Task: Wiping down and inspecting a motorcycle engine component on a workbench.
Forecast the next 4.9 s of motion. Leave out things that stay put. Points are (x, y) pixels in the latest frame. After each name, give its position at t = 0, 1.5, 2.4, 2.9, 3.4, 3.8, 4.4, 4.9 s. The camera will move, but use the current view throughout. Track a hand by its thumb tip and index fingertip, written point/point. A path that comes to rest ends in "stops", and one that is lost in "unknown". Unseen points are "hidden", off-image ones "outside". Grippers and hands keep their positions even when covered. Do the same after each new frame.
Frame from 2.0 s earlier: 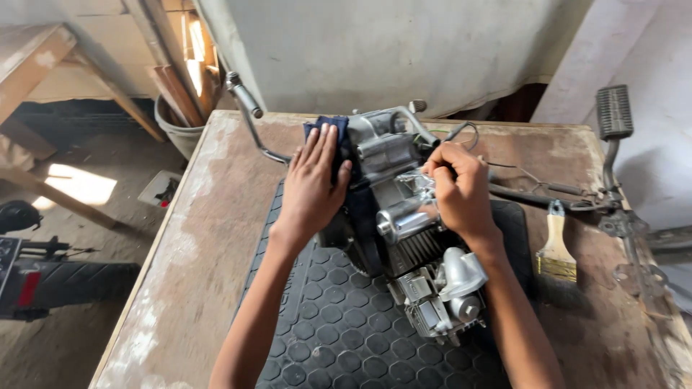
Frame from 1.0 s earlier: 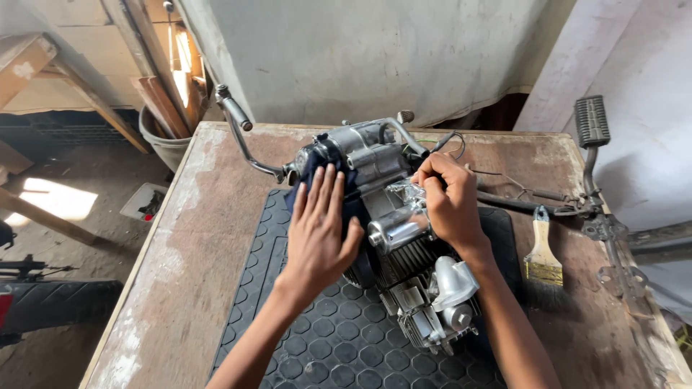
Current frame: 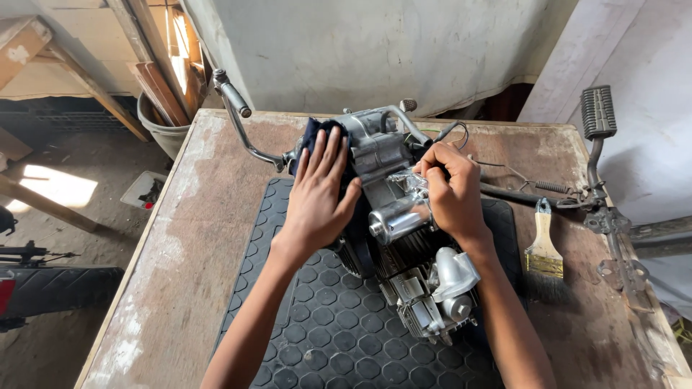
dark blue cloth: (321, 138) (328, 195) (312, 148) (296, 141) (293, 149) (296, 141) (292, 151) (293, 150)
left hand: (360, 185)/(346, 141) (360, 238)/(370, 197) (316, 165)/(297, 136) (306, 173)/(300, 159) (293, 167)/(290, 169) (295, 170)/(295, 149) stops

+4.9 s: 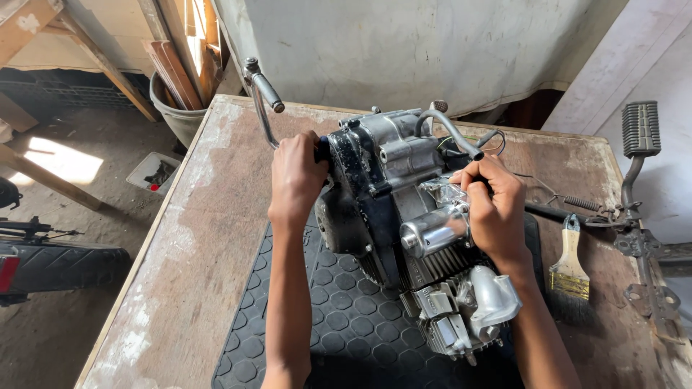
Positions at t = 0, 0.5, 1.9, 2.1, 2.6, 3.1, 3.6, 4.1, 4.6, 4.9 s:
dark blue cloth: (321, 149) (323, 143) (324, 156) (331, 173) (332, 160) (356, 130) (355, 131) (365, 133) (363, 140) (348, 118)
left hand: (322, 168)/(319, 153) (326, 162)/(325, 142) (331, 172)/(329, 159) (341, 191)/(338, 174) (354, 184)/(337, 162) (367, 131)/(350, 112) (373, 132)/(340, 108) (374, 153)/(362, 113) (381, 164)/(353, 120) (376, 137)/(335, 115)

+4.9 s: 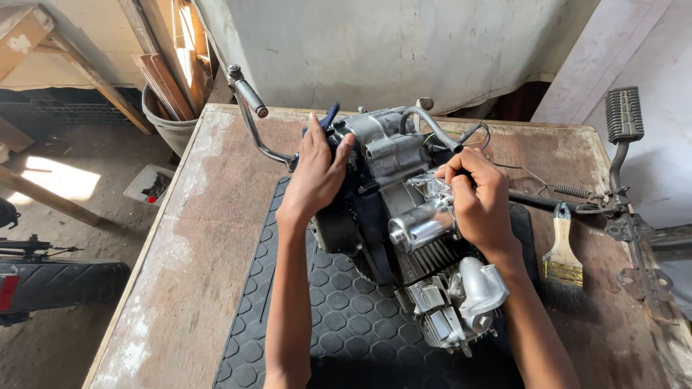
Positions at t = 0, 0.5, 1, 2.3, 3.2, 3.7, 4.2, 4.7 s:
dark blue cloth: (328, 121) (329, 120) (324, 123) (325, 124) (350, 125) (366, 129) (353, 122) (353, 125)
grey rubber hose: (429, 120) (429, 120) (429, 120) (429, 120) (429, 120) (429, 120) (419, 116) (442, 99)
left hand: (354, 138)/(315, 119) (360, 143)/(325, 127) (365, 145)/(322, 127) (335, 140)/(324, 120) (381, 155)/(378, 119) (384, 160)/(394, 129) (375, 144)/(363, 118) (372, 146)/(358, 122)
right hand: (456, 178)/(451, 191) (456, 178)/(450, 191) (456, 177)/(450, 190) (454, 177)/(448, 191) (456, 177)/(450, 190) (419, 193)/(407, 173) (417, 146)/(419, 97) (456, 94)/(451, 82)

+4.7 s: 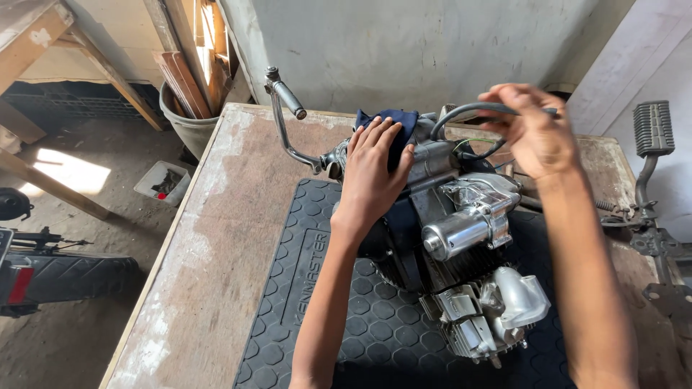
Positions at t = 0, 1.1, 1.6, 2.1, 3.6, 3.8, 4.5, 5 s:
dark blue cloth: (391, 129) (393, 128) (394, 125) (408, 131) (538, 74) (441, 134) (454, 134) (472, 138)
grey rubber hose: (487, 106) (462, 115) (465, 119) hidden (471, 122) stops
left hand: (410, 150)/(396, 126) (414, 148)/(402, 125) (414, 149)/(403, 124) (393, 140)/(395, 110) (353, 128)/(365, 118) (356, 128)/(370, 116) stops
right hand: (501, 101)/(497, 89) (470, 150)/(473, 134) (471, 164)/(475, 140) (405, 141)/(398, 111) (535, 83)/(528, 56) (448, 134)/(433, 129) (460, 100)/(442, 115) (471, 139)/(463, 122)

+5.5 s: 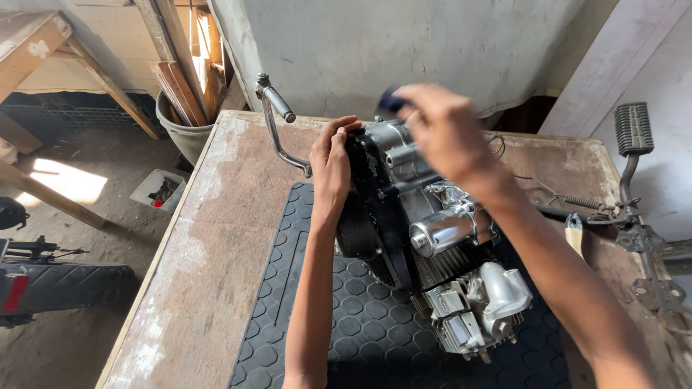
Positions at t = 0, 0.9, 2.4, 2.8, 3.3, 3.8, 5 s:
dark blue cloth: (391, 104) (386, 151) (419, 149) (401, 135) (397, 136) (403, 140) (385, 139)
left hand: (341, 132)/(359, 118) (340, 135)/(358, 124) (429, 187)/(431, 148) (430, 191)/(411, 140) (426, 171)/(408, 136) (418, 177)/(411, 144) (404, 172)/(398, 143)
right hand: (410, 113)/(403, 104) (373, 187)/(380, 137) (447, 167)/(440, 179) (462, 168)/(449, 187) (448, 179)/(440, 175) (453, 176)/(439, 177) (458, 180)/(443, 185)

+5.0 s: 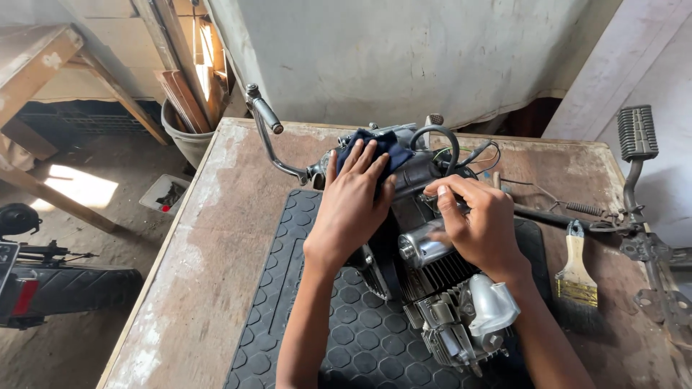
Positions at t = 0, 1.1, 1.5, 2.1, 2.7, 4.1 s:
dark blue cloth: (373, 150) (369, 158) (368, 155) (366, 152) (365, 157) (384, 160)
left hand: (392, 183)/(387, 154) (400, 195)/(378, 160) (395, 189)/(379, 150) (399, 193)/(378, 150) (398, 203)/(379, 155) (407, 179)/(405, 157)

